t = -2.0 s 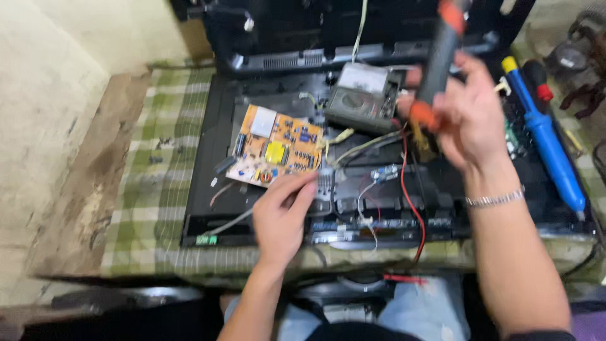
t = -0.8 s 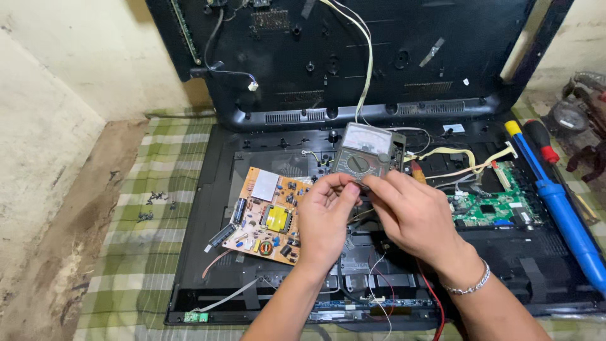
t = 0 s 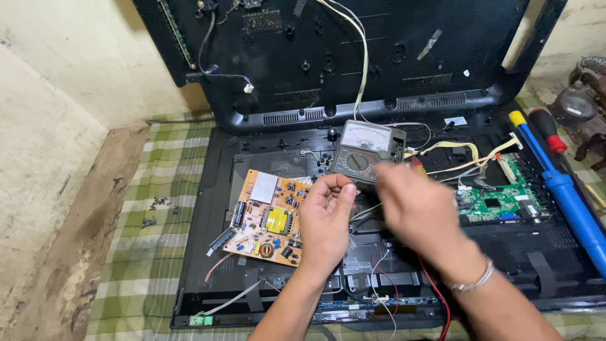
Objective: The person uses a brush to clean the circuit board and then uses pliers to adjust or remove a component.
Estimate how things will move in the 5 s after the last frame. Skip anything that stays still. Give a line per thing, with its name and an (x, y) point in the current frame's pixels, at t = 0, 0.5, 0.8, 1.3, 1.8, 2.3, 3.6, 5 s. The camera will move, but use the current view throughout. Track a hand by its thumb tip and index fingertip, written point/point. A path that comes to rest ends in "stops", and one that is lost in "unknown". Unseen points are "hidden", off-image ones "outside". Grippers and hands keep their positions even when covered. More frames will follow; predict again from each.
left hand: (351, 185)/(351, 182) (350, 185)/(352, 180) (350, 186)/(353, 181) (346, 185)/(350, 184) (346, 185)/(351, 184) (351, 188)/(354, 187) (353, 191)/(359, 193) (353, 193)/(358, 194)
right hand: (382, 185)/(372, 178) (372, 186)/(365, 180) (371, 189)/(363, 182) (369, 189)/(360, 180) (378, 185)/(371, 175) (388, 175)/(382, 162) (379, 193)/(369, 192) (377, 192)/(370, 189)

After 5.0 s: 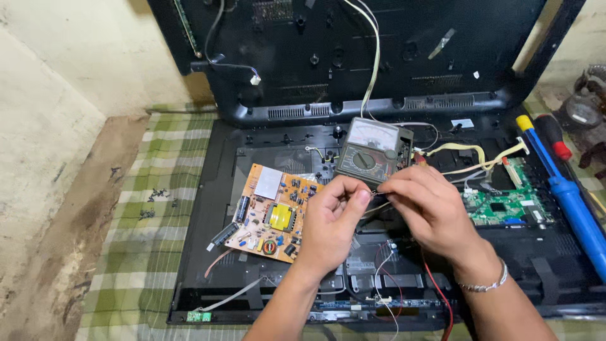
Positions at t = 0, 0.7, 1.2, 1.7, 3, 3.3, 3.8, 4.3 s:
black and orange utility knife: hidden hidden (398, 167) hidden (402, 162) (417, 170) (443, 185) (473, 202)
right hand: (388, 193)/(381, 190) (382, 190)/(377, 189) (401, 177)/(398, 169) (382, 187)/(376, 180) (405, 171)/(403, 163) (402, 189)/(396, 177) (387, 185)/(384, 182) (389, 190)/(382, 181)

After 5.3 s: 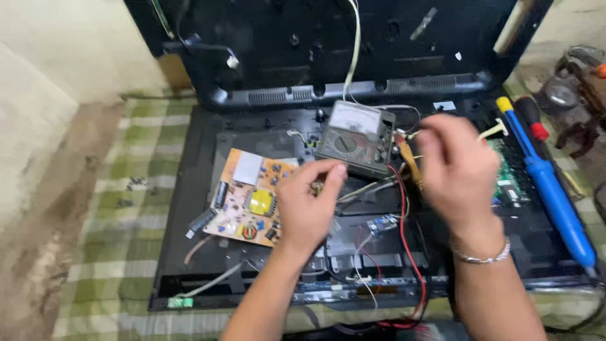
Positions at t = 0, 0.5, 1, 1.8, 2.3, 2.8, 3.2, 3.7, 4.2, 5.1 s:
red multimeter probe: (401, 325) (401, 325) (401, 325) outside outside outside outside outside (322, 285) (322, 270)
black multimeter probe: hidden hidden hidden hidden hidden outside outside (467, 274) (394, 249) (383, 251)
left hand: (343, 170)/(348, 165) (350, 244)/(343, 244) (331, 243)/(335, 242) outside outside outside outside outside (332, 276)/(330, 267) (340, 261)/(335, 257)
right hand: (427, 134)/(425, 125) (569, 149)/(567, 145) (524, 268)/(516, 265) (456, 331)/(450, 331) unknown

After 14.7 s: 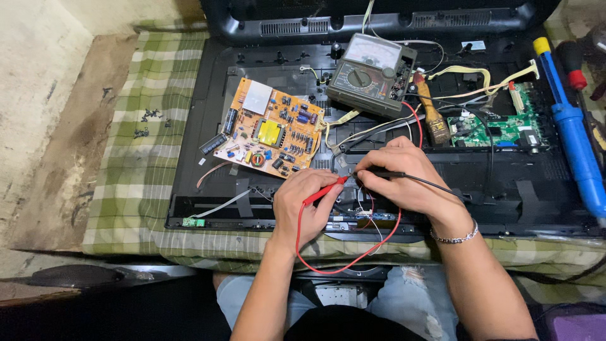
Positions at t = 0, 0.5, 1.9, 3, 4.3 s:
red multimeter probe: (325, 190) (325, 190) (323, 189) (349, 266) (364, 280)
black multimeter probe: (386, 173) (385, 172) (387, 174) (458, 208) hidden
left hand: (343, 184)/(338, 184) (342, 185)/(337, 183) (341, 183)/(337, 181) (362, 261)/(344, 260) (182, 166)/(186, 156)
right hand: (360, 175)/(362, 177) (360, 175)/(362, 177) (363, 175)/(363, 176) (424, 193)/(439, 191) (353, 175)/(355, 175)

